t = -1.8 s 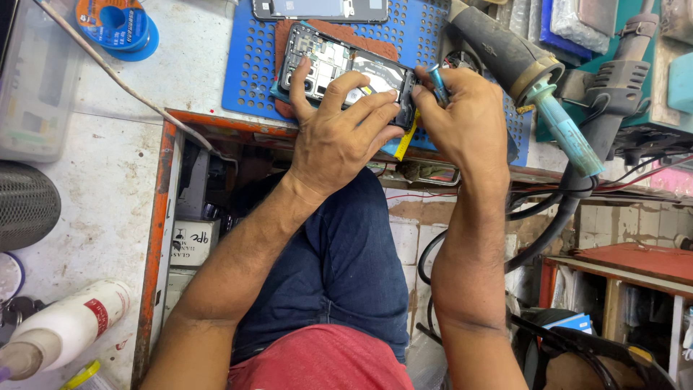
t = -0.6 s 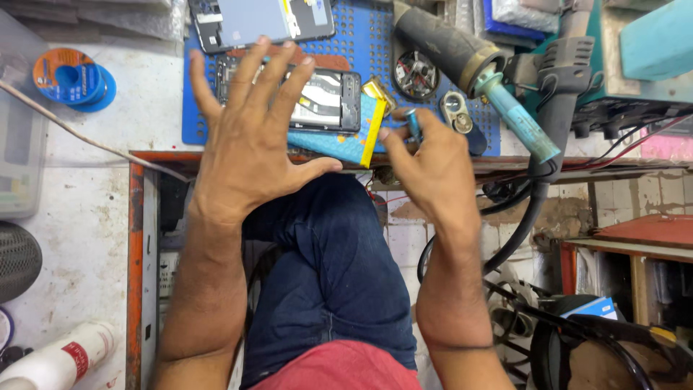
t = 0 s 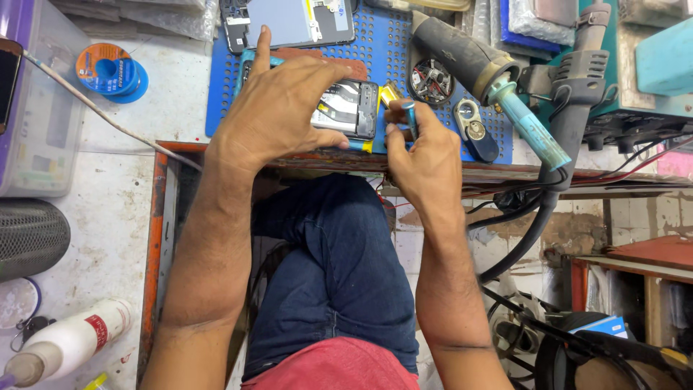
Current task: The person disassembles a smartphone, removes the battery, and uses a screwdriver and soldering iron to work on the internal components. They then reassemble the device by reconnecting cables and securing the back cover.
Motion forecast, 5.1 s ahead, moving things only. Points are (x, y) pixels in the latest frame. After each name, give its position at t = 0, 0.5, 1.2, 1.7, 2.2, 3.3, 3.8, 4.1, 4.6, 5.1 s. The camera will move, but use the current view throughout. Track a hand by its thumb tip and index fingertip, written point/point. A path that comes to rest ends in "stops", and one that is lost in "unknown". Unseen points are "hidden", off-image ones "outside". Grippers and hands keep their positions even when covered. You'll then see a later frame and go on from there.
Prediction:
opened smartphone: (316, 104) (312, 101) (319, 105) (306, 94) (305, 102) (315, 104) stops
blue precision screwdriver: (412, 121) (390, 92) (389, 109) (388, 129) hidden (377, 146) (382, 143) (388, 144) (387, 139) (392, 144)
left hand: (343, 149)/(353, 71) (340, 148)/(342, 64) (345, 146)/(345, 84) (351, 134)/(349, 109) (347, 138)/(350, 104) (343, 136)/(349, 77) stops
right hand: (387, 125)/(394, 103) (363, 145)/(370, 84) (363, 136)/(372, 101) (362, 139)/(370, 113) (370, 145)/(366, 121) (369, 148)/(368, 133) (376, 147)/(369, 132) (369, 144)/(383, 94) (367, 146)/(382, 79) (368, 143)/(388, 93)

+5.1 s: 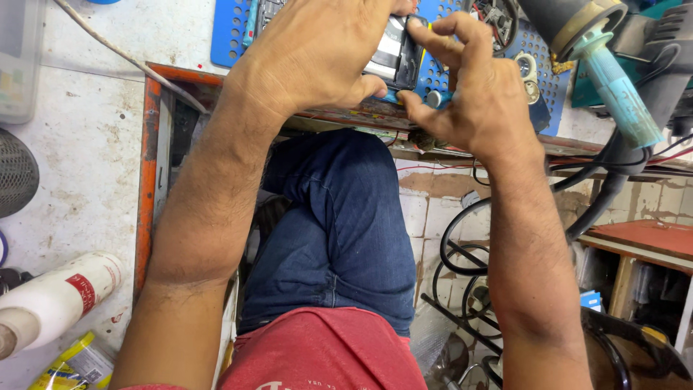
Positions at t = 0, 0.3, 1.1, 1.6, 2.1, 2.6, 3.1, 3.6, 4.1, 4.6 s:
opened smartphone: (355, 41) (347, 36) (316, 18) stops
blue precision screwdriver: (440, 99) (510, 88) outside outside outside (447, 4) (449, 3) (442, 6) outside outside
left hand: (380, 86)/(402, 3) (382, 87)/outside (383, 49)/(358, 17) (377, 30)/outside (379, 35)/(371, 39) (377, 42)/(369, 45) (376, 43)/(369, 47) (379, 48)/(374, 47) (368, 37)/(373, 32) (361, 36)/(365, 41)
right hand: (405, 94)/(451, 31) (453, 82)/(496, 25) outside outside outside (459, 1)/outside (460, 2)/outside (435, 14)/outside outside outside

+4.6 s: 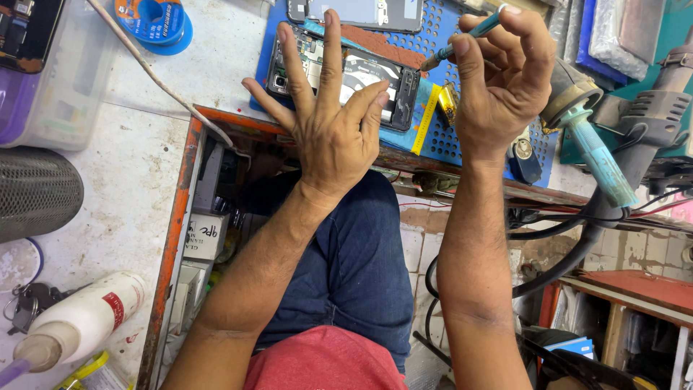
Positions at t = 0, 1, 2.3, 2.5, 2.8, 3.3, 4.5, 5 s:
blue precision screwdriver: (462, 40) (458, 44) (464, 93) (458, 95) (455, 95) (449, 85) (451, 53) (450, 58)
left hand: (382, 95)/(384, 99) (385, 93)/(383, 98) (401, 111)/(387, 112) (400, 110)/(387, 114) (399, 113)/(386, 116) (409, 115)/(394, 96) (410, 133)/(386, 89) (409, 134)/(384, 88)
right hand: (460, 44)/(511, 14) (438, 39)/(499, 14) (455, 101)/(527, 82) (449, 103)/(519, 81) (444, 105)/(511, 81) (438, 93)/(504, 67) (435, 63)/(497, 26) (433, 63)/(494, 25)

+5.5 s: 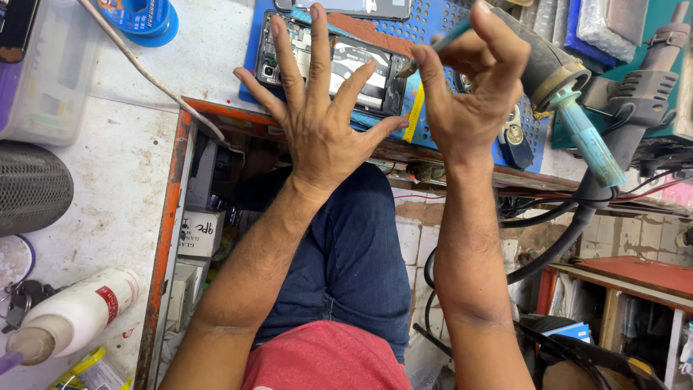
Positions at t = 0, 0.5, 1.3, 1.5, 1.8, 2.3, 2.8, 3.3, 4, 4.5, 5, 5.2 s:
blue precision screwdriver: (440, 46) (489, 7) (478, 5) (460, 49) (443, 63) (443, 82) (447, 72) (451, 79) (444, 78) (452, 73) (447, 73) (444, 73)
left hand: (399, 120)/(374, 75) (402, 123)/(374, 78) (399, 98)/(375, 68) (392, 95)/(380, 75) (386, 90)/(378, 90) (386, 93)/(378, 99) (385, 97)/(381, 98) (383, 93)/(379, 99) (383, 93)/(376, 101) (381, 98)/(381, 92) (379, 94)/(377, 94) (377, 94)/(377, 94)
right hand: (421, 49)/(479, 13) (470, 15)/outside (476, 8)/outside (463, 50)/(536, 15) (444, 68)/(510, 32) (444, 86)/(508, 59) (448, 77)/(512, 50) (455, 79)/(519, 60) (444, 84)/(504, 63) (445, 80)/(501, 57) (444, 79)/(494, 49) (434, 76)/(492, 50)

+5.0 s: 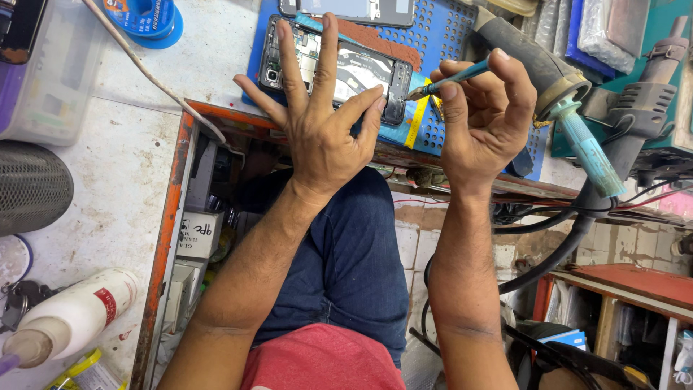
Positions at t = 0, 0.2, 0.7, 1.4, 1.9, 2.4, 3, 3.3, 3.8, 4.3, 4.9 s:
blue precision screwdriver: (449, 81) (446, 81) (441, 68) (442, 81) (455, 88) (447, 101) (450, 105) (447, 105) (440, 104) (448, 99) (440, 99)
left hand: (381, 100)/(379, 100) (379, 100)/(379, 100) (380, 102)/(380, 101) (382, 99)/(381, 96) (393, 104)/(385, 103) (393, 117)/(387, 115) (396, 118)/(385, 118) (395, 118)/(382, 123) (400, 118)/(387, 117) (391, 126)/(383, 107) (381, 122)/(383, 106)
right hand: (446, 87)/(497, 59) (436, 83)/(495, 59) (430, 81)/(484, 53) (421, 83)/(478, 53) (444, 94)/(508, 69) (445, 109)/(509, 88) (444, 115)/(513, 97) (443, 116)/(510, 92) (433, 113)/(498, 90) (442, 108)/(493, 81) (436, 109)/(486, 75)

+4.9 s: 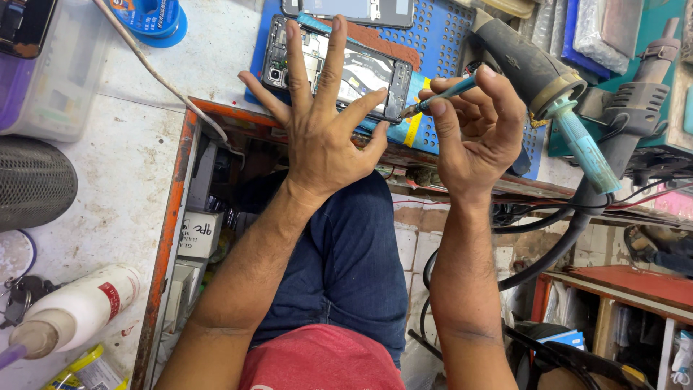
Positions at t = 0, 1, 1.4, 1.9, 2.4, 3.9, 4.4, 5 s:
blue precision screwdriver: (440, 97) (430, 101) (434, 97) (437, 102) (442, 105) hidden (478, 10) (395, 70)
black motherboard cover with graphite sheet: hidden hidden hidden hidden hidden hidden (394, 36) (344, 62)
left hand: (381, 120)/(384, 105) (384, 118)/(383, 105) (385, 119)/(382, 106) (383, 119)/(383, 103) (386, 119)/(332, 52) (378, 119)/(269, 53) (383, 34)/(383, 8) (266, 41)/(290, 7)
right hand: (436, 107)/(485, 74) (423, 109)/(475, 84) (421, 109)/(477, 88) (421, 106)/(474, 79) (419, 102)/(484, 88) outside (421, 75)/(455, 1) (365, 112)/(371, 67)

